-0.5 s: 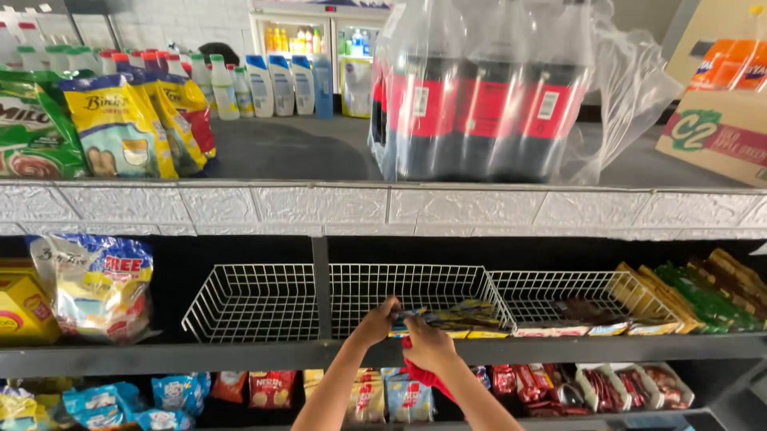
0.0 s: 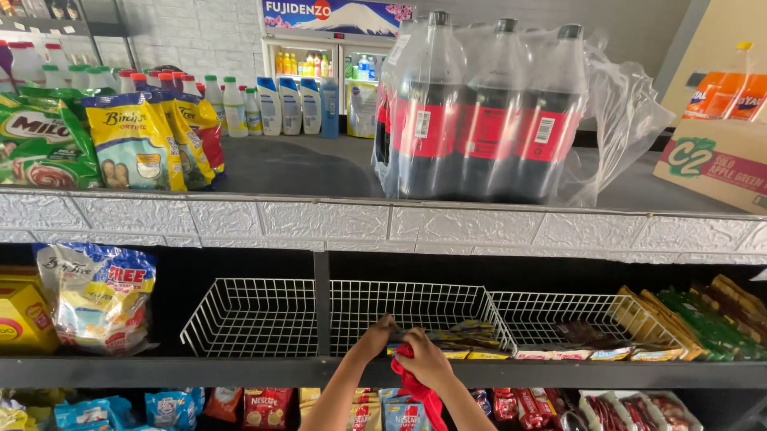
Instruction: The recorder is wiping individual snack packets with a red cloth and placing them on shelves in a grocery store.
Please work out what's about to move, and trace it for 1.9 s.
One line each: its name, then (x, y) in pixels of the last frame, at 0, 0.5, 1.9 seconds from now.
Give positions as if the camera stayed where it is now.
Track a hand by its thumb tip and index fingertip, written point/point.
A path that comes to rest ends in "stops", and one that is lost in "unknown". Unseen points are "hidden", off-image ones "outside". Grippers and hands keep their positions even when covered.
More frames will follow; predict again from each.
red cloth: (417, 385) (412, 403) outside
blue and yellow snack packet: (400, 339) (405, 345) (435, 375)
left hand: (395, 329)/(397, 331) (391, 352)/(401, 338) outside
right hand: (395, 356)/(405, 344) (398, 374)/(415, 340) outside

